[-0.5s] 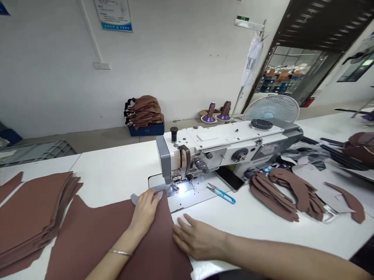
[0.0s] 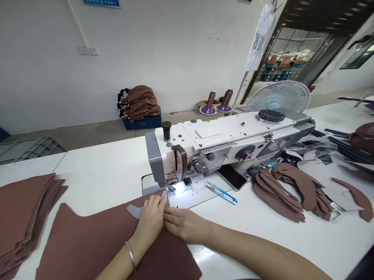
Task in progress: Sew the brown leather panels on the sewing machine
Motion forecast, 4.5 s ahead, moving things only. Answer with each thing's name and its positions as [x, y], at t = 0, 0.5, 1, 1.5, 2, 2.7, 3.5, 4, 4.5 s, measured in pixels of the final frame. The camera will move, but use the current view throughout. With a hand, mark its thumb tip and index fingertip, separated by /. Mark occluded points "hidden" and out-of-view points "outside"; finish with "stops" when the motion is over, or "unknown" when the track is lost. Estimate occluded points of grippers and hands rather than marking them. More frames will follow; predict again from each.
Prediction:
large brown leather panel: [111, 245] [127, 239] [127, 235] [129, 232] [129, 226] [126, 218] [126, 214] [122, 210] [123, 205]
small curved gray-backed leather strip: [143, 210] [153, 205] [154, 205] [155, 205] [158, 201] [156, 197] [170, 193] stops
left hand: [159, 207]/[165, 199] [169, 202]/[174, 196] [170, 203]/[174, 195] [168, 205]/[173, 198] [168, 201]/[173, 194] [167, 198]/[171, 195] [167, 201]/[171, 203] [172, 198]/[175, 201] [171, 203]/[174, 206]
right hand: [167, 230]/[163, 224] [179, 222]/[172, 217] [178, 223]/[173, 217] [179, 224]/[176, 218] [179, 220]/[175, 213] [178, 217]/[173, 209] [178, 220]/[173, 210] stops

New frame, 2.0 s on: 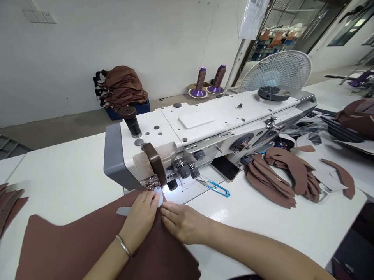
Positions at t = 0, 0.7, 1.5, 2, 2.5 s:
large brown leather panel: [102, 245] [99, 234] [97, 231] [93, 226] [93, 219]
small curved gray-backed leather strip: [140, 206] [139, 201] [155, 193] stops
left hand: [153, 203]/[160, 193] [153, 199]/[158, 194] [153, 203]/[157, 204] [158, 199]/[162, 201] [157, 204]/[162, 207]

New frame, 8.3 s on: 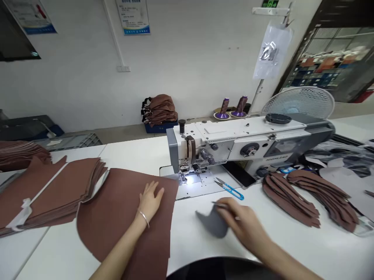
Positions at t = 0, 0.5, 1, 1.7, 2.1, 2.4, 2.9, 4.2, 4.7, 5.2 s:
large brown leather panel: [129, 218] [122, 211] [122, 207] [140, 209] [147, 204] [146, 205] [144, 203] [147, 191] [146, 187] [148, 185]
small curved gray-backed leather strip: [213, 222] [160, 199] [162, 191] [180, 188] [183, 188] [184, 188] [181, 188] [183, 186] [183, 183] [185, 180]
left hand: [160, 188]/[157, 182] [157, 208]/[164, 198] [163, 193]/[169, 188] [175, 196]/[182, 184] [177, 194]/[185, 183] [178, 194]/[185, 183] [180, 194]/[183, 188] [177, 186]/[183, 187] [177, 184]/[183, 184] [180, 184]/[183, 186]
right hand: [204, 207]/[205, 210] [166, 224]/[165, 221] [162, 213]/[160, 207] [181, 210]/[179, 205] [184, 208]/[182, 204] [185, 208]/[182, 204] [187, 207]/[187, 206] [186, 200]/[186, 199] [187, 199]/[185, 196] [187, 198]/[184, 192]

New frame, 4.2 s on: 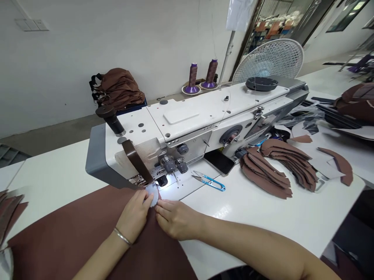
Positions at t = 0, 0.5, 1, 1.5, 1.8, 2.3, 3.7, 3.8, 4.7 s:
large brown leather panel: [91, 237] [89, 231] [90, 227] [87, 225] [87, 222] [76, 214] [82, 190] [82, 189] [101, 191]
small curved gray-backed leather strip: [153, 198] [153, 193] [154, 190] [153, 189] [151, 195] [155, 195] hidden hidden hidden
left hand: [144, 201]/[154, 198] [146, 197]/[153, 193] [149, 196]/[154, 195] [146, 194]/[153, 191] [144, 193]/[152, 191] [149, 194]/[154, 191] [143, 188]/[145, 188] [144, 189]/[144, 188] [147, 185]/[151, 180]
right hand: [158, 221]/[158, 218] [159, 219]/[157, 213] [159, 217]/[155, 209] [160, 221]/[155, 211] [160, 223]/[155, 214] [159, 230]/[154, 218] [148, 213]/[144, 201] [148, 212]/[144, 200] [151, 211]/[142, 203]

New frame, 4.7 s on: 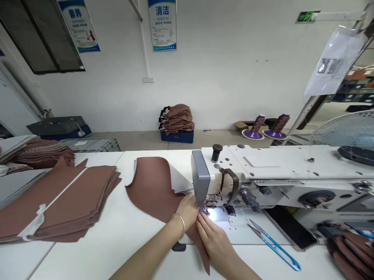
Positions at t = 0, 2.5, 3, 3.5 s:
large brown leather panel: [159, 193] [186, 153] stops
blue thread snips: [275, 245] hidden hidden [97, 227]
white cloth tie strap: [47, 207] outside outside outside
left hand: [199, 207]/[202, 205] [40, 214]/[33, 224] [25, 221]/[37, 220] [17, 219]/[33, 223]

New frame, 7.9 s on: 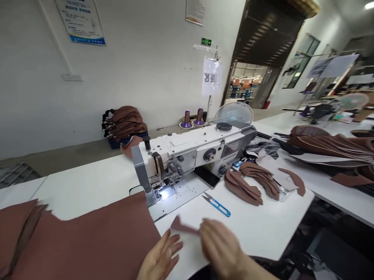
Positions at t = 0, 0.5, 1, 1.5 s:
large brown leather panel: [93, 245] [83, 253] [95, 238] [116, 241]
small curved gray-backed leather strip: [186, 228] [118, 203] [128, 208] [142, 213]
left hand: [165, 245]/[172, 231] [125, 205]/[133, 197] [137, 207]/[144, 199] [151, 209]/[157, 200]
right hand: [205, 243]/[197, 236] [163, 249]/[158, 242] [145, 225]/[141, 220] [161, 225]/[158, 222]

